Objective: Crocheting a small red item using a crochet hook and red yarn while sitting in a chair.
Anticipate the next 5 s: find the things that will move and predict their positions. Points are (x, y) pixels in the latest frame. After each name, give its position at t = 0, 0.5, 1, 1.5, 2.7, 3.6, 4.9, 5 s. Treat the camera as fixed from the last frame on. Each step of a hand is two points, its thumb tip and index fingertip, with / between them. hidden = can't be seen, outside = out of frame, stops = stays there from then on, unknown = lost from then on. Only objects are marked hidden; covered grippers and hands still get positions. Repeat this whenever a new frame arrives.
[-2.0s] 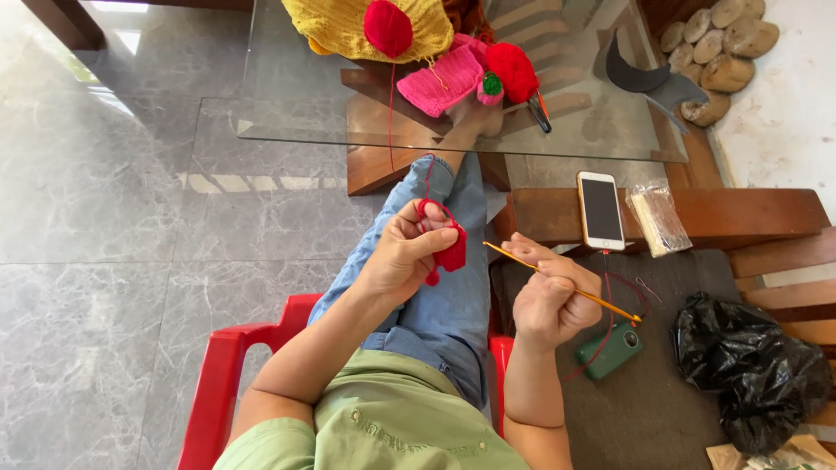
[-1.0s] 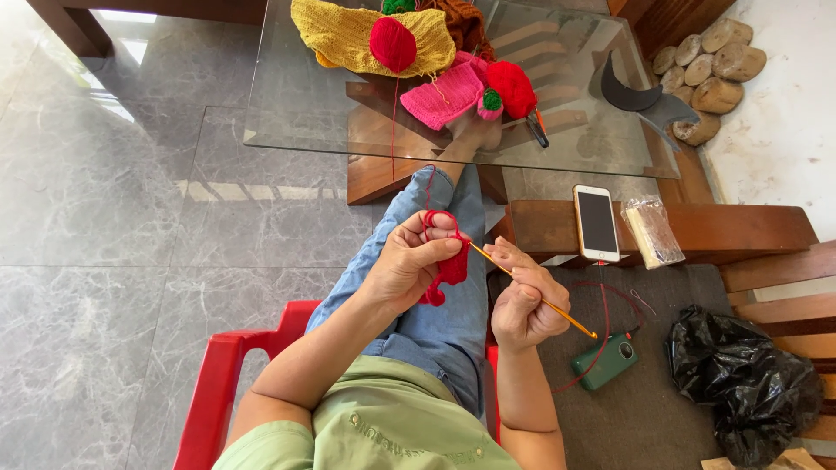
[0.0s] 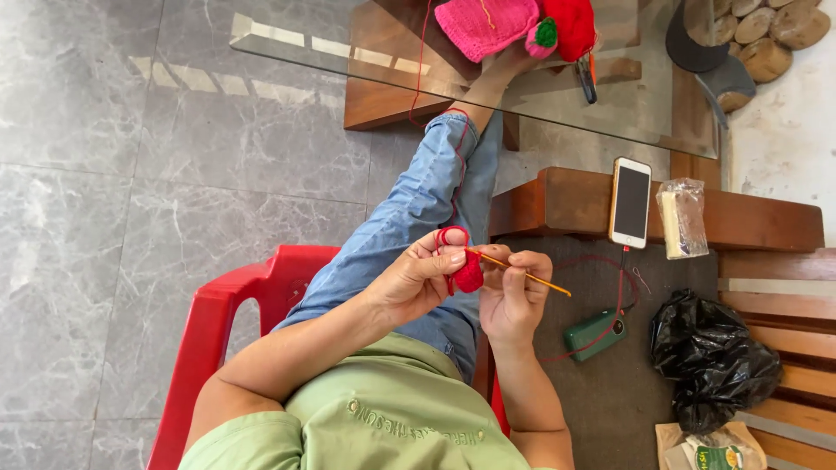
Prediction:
orange crochet hook: (521, 273) (536, 286) (537, 312) (518, 304) (548, 301) (543, 306) (534, 279) (539, 274)
small red crocheted piece: (468, 272) (463, 266) (477, 269) (480, 274) (480, 282) (477, 281) (501, 283) (507, 285)
left hand: (456, 256)/(457, 241) (463, 256)/(459, 234) (483, 260)/(475, 243) (478, 256)/(478, 240) (480, 261)/(481, 249) (479, 262)/(480, 249) (494, 282)/(481, 211) (476, 269)/(485, 231)
right hand: (515, 271)/(514, 263) (520, 281)/(517, 275) (510, 293)/(509, 289) (501, 283)/(497, 281) (535, 299)/(520, 294) (532, 301)/(519, 294) (529, 277)/(522, 273) (539, 274)/(529, 268)

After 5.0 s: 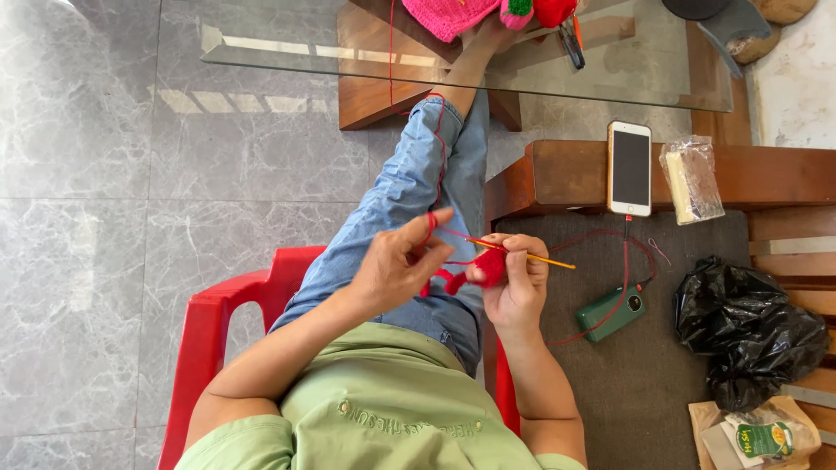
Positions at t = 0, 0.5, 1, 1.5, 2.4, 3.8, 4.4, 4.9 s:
orange crochet hook: (519, 253) (515, 280) (502, 294) (509, 290) (513, 305) (521, 282) (521, 284) (495, 290)
small red crocheted piece: (487, 268) (481, 280) (474, 279) (473, 284) (451, 284) (441, 287) (456, 286) (467, 271)
left hand: (447, 253)/(452, 213) (478, 290)/(458, 187) (480, 274)/(447, 182) (472, 288)/(445, 187) (452, 274)/(440, 192) (447, 271)/(455, 207) (466, 279)/(464, 209) (472, 271)/(448, 188)
right hand: (519, 253)/(509, 248) (499, 273)/(493, 268) (479, 273)/(475, 268) (489, 281)/(485, 277) (498, 295)/(489, 285) (515, 281)/(505, 277) (505, 278)/(499, 276) (475, 270)/(471, 265)

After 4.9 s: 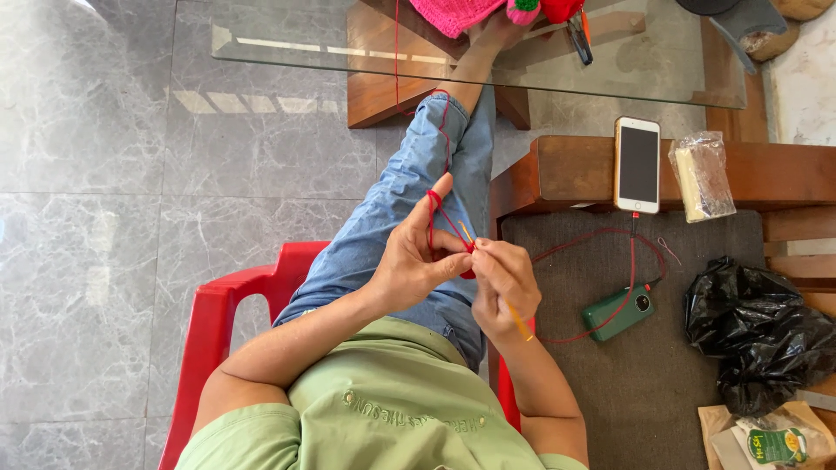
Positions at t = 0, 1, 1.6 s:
orange crochet hook: (496, 283) (510, 271) (530, 273)
small red crocheted piece: (469, 264) (465, 276) (453, 273)
left hand: (473, 263)/(451, 182) (466, 280)/(447, 185) (456, 266)/(454, 186)
right hand: (477, 263)/(472, 258) (494, 269)/(484, 260) (523, 272)/(513, 264)

